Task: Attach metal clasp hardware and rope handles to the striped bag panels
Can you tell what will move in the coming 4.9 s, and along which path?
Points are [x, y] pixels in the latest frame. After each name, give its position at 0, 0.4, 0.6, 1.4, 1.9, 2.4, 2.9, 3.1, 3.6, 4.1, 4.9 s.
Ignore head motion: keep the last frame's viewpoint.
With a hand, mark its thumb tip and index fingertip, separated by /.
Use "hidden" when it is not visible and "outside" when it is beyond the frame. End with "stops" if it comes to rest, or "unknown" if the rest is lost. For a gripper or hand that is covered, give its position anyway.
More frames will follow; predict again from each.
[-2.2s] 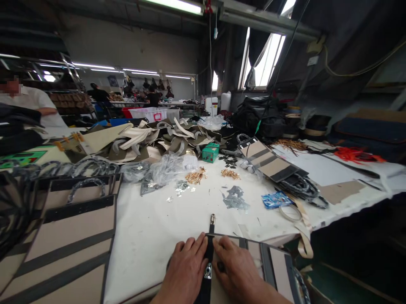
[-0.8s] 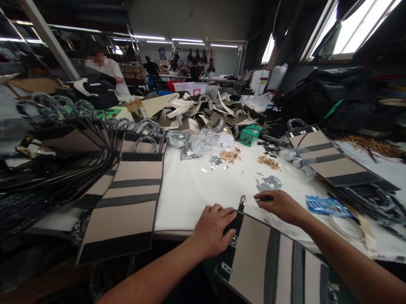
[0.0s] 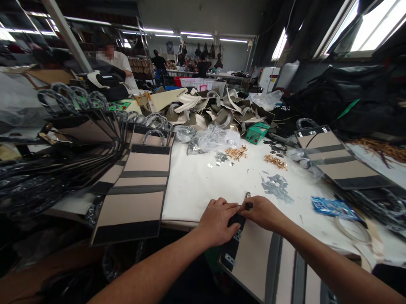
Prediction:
striped beige and black bag panel: [276, 263] [277, 265] [277, 265] [276, 263] [275, 267] [276, 270] [278, 272] [277, 272] [276, 272] stops
tape-wrapped hand tool: [249, 205] [251, 204] [251, 203] [251, 203] [251, 206] [252, 207] [255, 212] [254, 212] [256, 216] [258, 215] [257, 219]
left hand: [240, 226]/[243, 208] [240, 226]/[243, 207] [240, 226]/[243, 208] [240, 226]/[243, 208] [240, 225]/[243, 209] [241, 212]/[242, 210] [242, 212]/[245, 210] [241, 213]/[245, 211] [241, 216]/[243, 206] stops

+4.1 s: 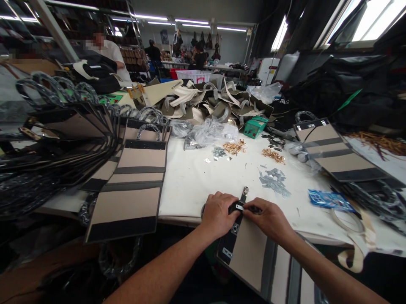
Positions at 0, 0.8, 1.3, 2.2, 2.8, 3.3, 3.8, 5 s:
striped beige and black bag panel: [271, 262] [271, 262] [270, 262] [269, 261] [269, 259] [269, 259] [269, 259] [266, 252]
tape-wrapped hand tool: [255, 209] [254, 213] [253, 213] [250, 214] [251, 211] [251, 213] [250, 214] [272, 207]
right hand: [246, 210]/[244, 209] [246, 213]/[245, 213] [246, 212]/[243, 210] [243, 210]/[241, 210] [245, 208]/[243, 210] [245, 211]/[243, 212] [246, 211]/[244, 213] [282, 186]/[280, 207]

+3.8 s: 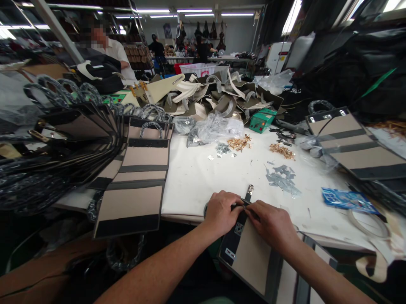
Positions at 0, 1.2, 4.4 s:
striped beige and black bag panel: [274, 263] [272, 255] hidden
tape-wrapped hand tool: [254, 215] [279, 206] [240, 204]
right hand: [250, 211]/[248, 212] [290, 187]/[287, 210] [247, 178]/[253, 200]

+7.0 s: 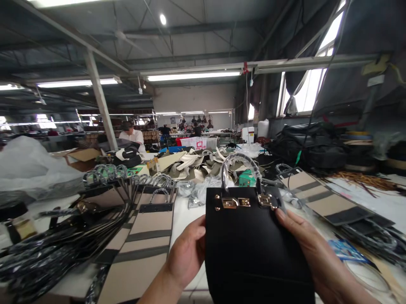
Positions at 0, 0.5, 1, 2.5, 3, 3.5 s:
striped beige and black bag panel: [255, 249] [245, 268] [243, 270] [238, 288] [234, 298] outside
left hand: [208, 230]/[221, 221] [220, 226]/[225, 234] [215, 231]/[231, 242] [218, 259]/[218, 259] unknown
right hand: [275, 211]/[261, 202] [259, 229]/[259, 215] [265, 233]/[255, 241] [257, 262]/[252, 265] unknown

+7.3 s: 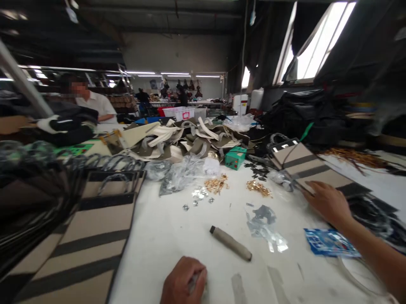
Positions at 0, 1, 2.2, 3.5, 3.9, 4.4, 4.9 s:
striped beige and black bag panel: [86, 253] [87, 278] outside outside outside outside outside
tape-wrapped hand tool: [231, 243] [243, 249] outside outside outside outside outside
right hand: [304, 191]/[306, 186] [245, 261]/[245, 248] outside/[262, 303] outside/[228, 301] outside outside outside

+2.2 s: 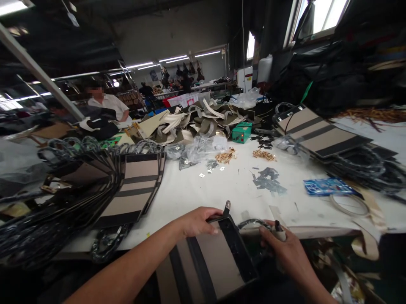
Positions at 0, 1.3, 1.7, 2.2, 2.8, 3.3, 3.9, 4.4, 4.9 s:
striped beige and black bag panel: [200, 266] [204, 258] [204, 260] [204, 258] [199, 256] [200, 259] stops
tape-wrapped hand tool: [278, 231] [249, 238] [253, 236] [251, 234] [246, 238] [281, 183] [260, 179] [249, 195] [237, 202]
small metal backing plate: hidden hidden hidden hidden hidden hidden hidden [232, 204] [227, 214]
left hand: [219, 237]/[228, 218] [227, 220]/[231, 208] [227, 228]/[229, 214] [228, 229]/[229, 212] [227, 227]/[230, 212] [227, 229]/[229, 212] [227, 230]/[228, 212] [227, 230]/[226, 211] [226, 224]/[227, 213]
right hand: [261, 226]/[260, 222] [252, 239]/[236, 222] [249, 234]/[243, 235] [250, 235]/[236, 224] [252, 241]/[231, 224] [259, 176]/[263, 175] [255, 183]/[258, 183] [238, 204]/[236, 205] [233, 213]/[231, 215]

